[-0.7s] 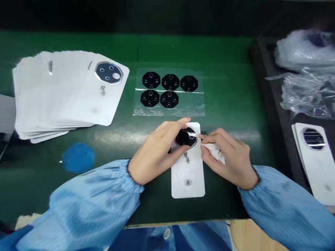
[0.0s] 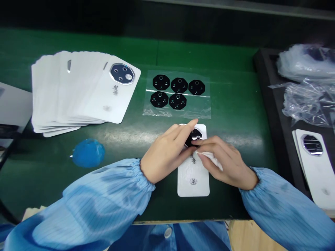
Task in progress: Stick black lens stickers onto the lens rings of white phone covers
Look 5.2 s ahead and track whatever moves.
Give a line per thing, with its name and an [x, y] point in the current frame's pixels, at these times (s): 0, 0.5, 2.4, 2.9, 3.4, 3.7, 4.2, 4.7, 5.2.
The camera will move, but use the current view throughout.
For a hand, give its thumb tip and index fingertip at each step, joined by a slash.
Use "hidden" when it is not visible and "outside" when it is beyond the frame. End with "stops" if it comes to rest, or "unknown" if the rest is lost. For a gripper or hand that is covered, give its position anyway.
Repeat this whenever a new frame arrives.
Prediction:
white phone cover: [193, 162] [192, 161] [334, 179] outside stops
white phone cover: [115, 89] [115, 89] [115, 89] [114, 86] [109, 77] [172, 151] [181, 168] [178, 168] [178, 167]
white wiping cloth: [211, 159] [202, 152] outside [256, 138] [213, 133] [214, 135] hidden hidden hidden
blue protective film: [122, 73] [122, 73] [122, 73] [119, 70] [110, 55] [174, 125] [179, 144] stops
black octagonal lens sticker: [193, 137] [191, 138] [330, 152] [327, 152] stops
left hand: [193, 146]/[198, 121] [195, 152]/[191, 119] [192, 147]/[195, 146] [141, 104]/[135, 91] [68, 72]/[64, 63] [161, 162]/[146, 133] [181, 139]/[180, 136] [180, 137]/[182, 140] [178, 138]/[180, 142]
right hand: [201, 155]/[198, 153] [194, 149]/[190, 148] outside [242, 138]/[232, 126] [199, 132]/[196, 127] [193, 151]/[200, 119] [186, 166]/[190, 132] [184, 169]/[187, 138] [184, 168]/[188, 139]

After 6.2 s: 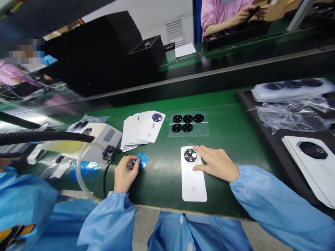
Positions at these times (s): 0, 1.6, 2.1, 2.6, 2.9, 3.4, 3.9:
white phone cover: [193, 174] outside [59, 246] [124, 219] [198, 164] hidden hidden
white wiping cloth: hidden hidden [211, 142] [212, 139] [225, 130] [209, 153] [193, 164]
left hand: [138, 160]/[137, 159] [38, 250]/[46, 245] [33, 246]/[41, 240] [109, 202]/[105, 193] [195, 140]/[192, 131] [169, 135]/[169, 105] [170, 149]/[167, 112]

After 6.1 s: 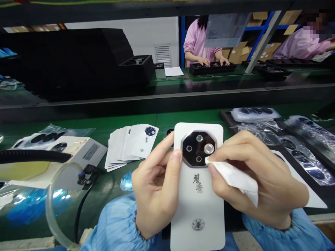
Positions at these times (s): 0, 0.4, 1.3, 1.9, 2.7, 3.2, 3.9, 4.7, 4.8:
white phone cover: [198, 187] [196, 185] [200, 189] [202, 194] [200, 189] [199, 188] [198, 187] [198, 186] [199, 189]
white wiping cloth: [236, 179] [217, 180] [258, 177] [269, 183] [223, 183] [226, 182] [225, 180] [219, 181] [227, 184]
left hand: [179, 152]/[179, 129] [178, 159]/[181, 133] [181, 145]/[183, 131] [181, 147]/[180, 128] [184, 158]/[181, 131] [176, 164]/[177, 131] [176, 164]/[174, 132] [179, 168]/[178, 135] [177, 164]/[175, 133]
right hand: [209, 163]/[213, 163] [200, 165]/[198, 163] [223, 158]/[228, 165] [228, 166]/[230, 167] [206, 170]/[203, 165] [204, 168]/[205, 165] [204, 166]/[205, 164] [199, 169]/[200, 162] [204, 168]/[206, 166]

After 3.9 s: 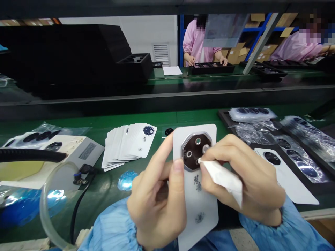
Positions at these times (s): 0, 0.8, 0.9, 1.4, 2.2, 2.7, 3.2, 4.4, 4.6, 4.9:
white phone cover: [197, 185] [197, 184] [198, 187] [202, 187] [201, 184] [208, 195] [209, 199] [203, 187] [204, 191] [206, 195]
white wiping cloth: [224, 178] [217, 180] [226, 182] [237, 175] [217, 173] [274, 182] [284, 186] [221, 173] [224, 172] [256, 176]
left hand: [175, 163]/[173, 131] [179, 166]/[177, 134] [176, 163]/[174, 132] [185, 159]/[182, 129] [187, 169]/[186, 135] [185, 158]/[183, 129] [185, 155]/[185, 132] [188, 171]/[185, 140] [187, 167]/[186, 136] [187, 158]/[185, 130]
right hand: [203, 165]/[204, 163] [198, 168]/[199, 161] [203, 167]/[205, 164] [209, 160]/[211, 162] [199, 162]/[199, 156] [240, 168]/[242, 175] [242, 167]/[245, 171] [202, 163]/[204, 160] [204, 163]/[207, 160] [220, 161]/[222, 166]

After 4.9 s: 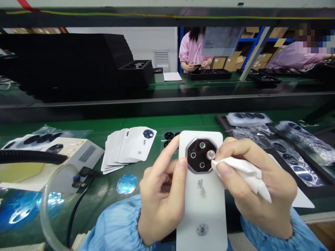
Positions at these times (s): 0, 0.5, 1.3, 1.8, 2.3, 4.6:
white phone cover: [202, 192] [203, 199] [204, 201] [204, 202] [205, 189] [190, 186]
white wiping cloth: [244, 174] [263, 181] [268, 186] [271, 187] [268, 165] [193, 143]
left hand: [184, 159]/[183, 133] [184, 159]/[185, 135] [183, 161]/[185, 138] [186, 161]/[188, 138] [190, 154]/[188, 136] [182, 147]/[179, 140]
right hand: [214, 161]/[216, 165] [227, 170]/[232, 172] [231, 174]/[236, 176] [233, 172]/[237, 179] [239, 145]/[240, 147] [186, 152]/[190, 136]

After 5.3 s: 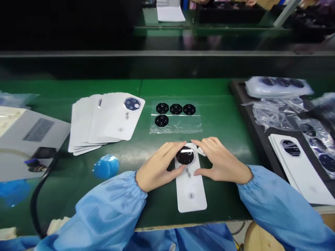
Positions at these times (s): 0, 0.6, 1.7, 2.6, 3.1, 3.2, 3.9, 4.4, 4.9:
white phone cover: [189, 178] [190, 179] [190, 178] [189, 178] [190, 178] [190, 178] [190, 180] [191, 177] [193, 163]
white wiping cloth: [201, 151] [200, 152] [200, 152] [200, 153] [200, 153] [200, 154] [204, 150] [209, 145] [217, 135]
black octagonal lens sticker: [185, 155] [186, 154] [186, 155] [186, 153] [185, 152] [186, 152] [187, 152] [189, 153] [190, 141]
left hand: [184, 165]/[189, 143] [186, 163]/[191, 145] [184, 164]/[187, 143] [184, 162]/[187, 140] [184, 161]/[185, 140] [184, 161]/[185, 140] [185, 162]/[187, 143] [185, 163]/[189, 144] [187, 149]/[195, 125]
right hand: [192, 174]/[190, 143] [192, 172]/[188, 145] [192, 173]/[190, 145] [192, 171]/[190, 147] [192, 168]/[190, 146] [193, 168]/[191, 146] [197, 161]/[194, 144] [201, 153]/[197, 144] [206, 137]/[199, 128]

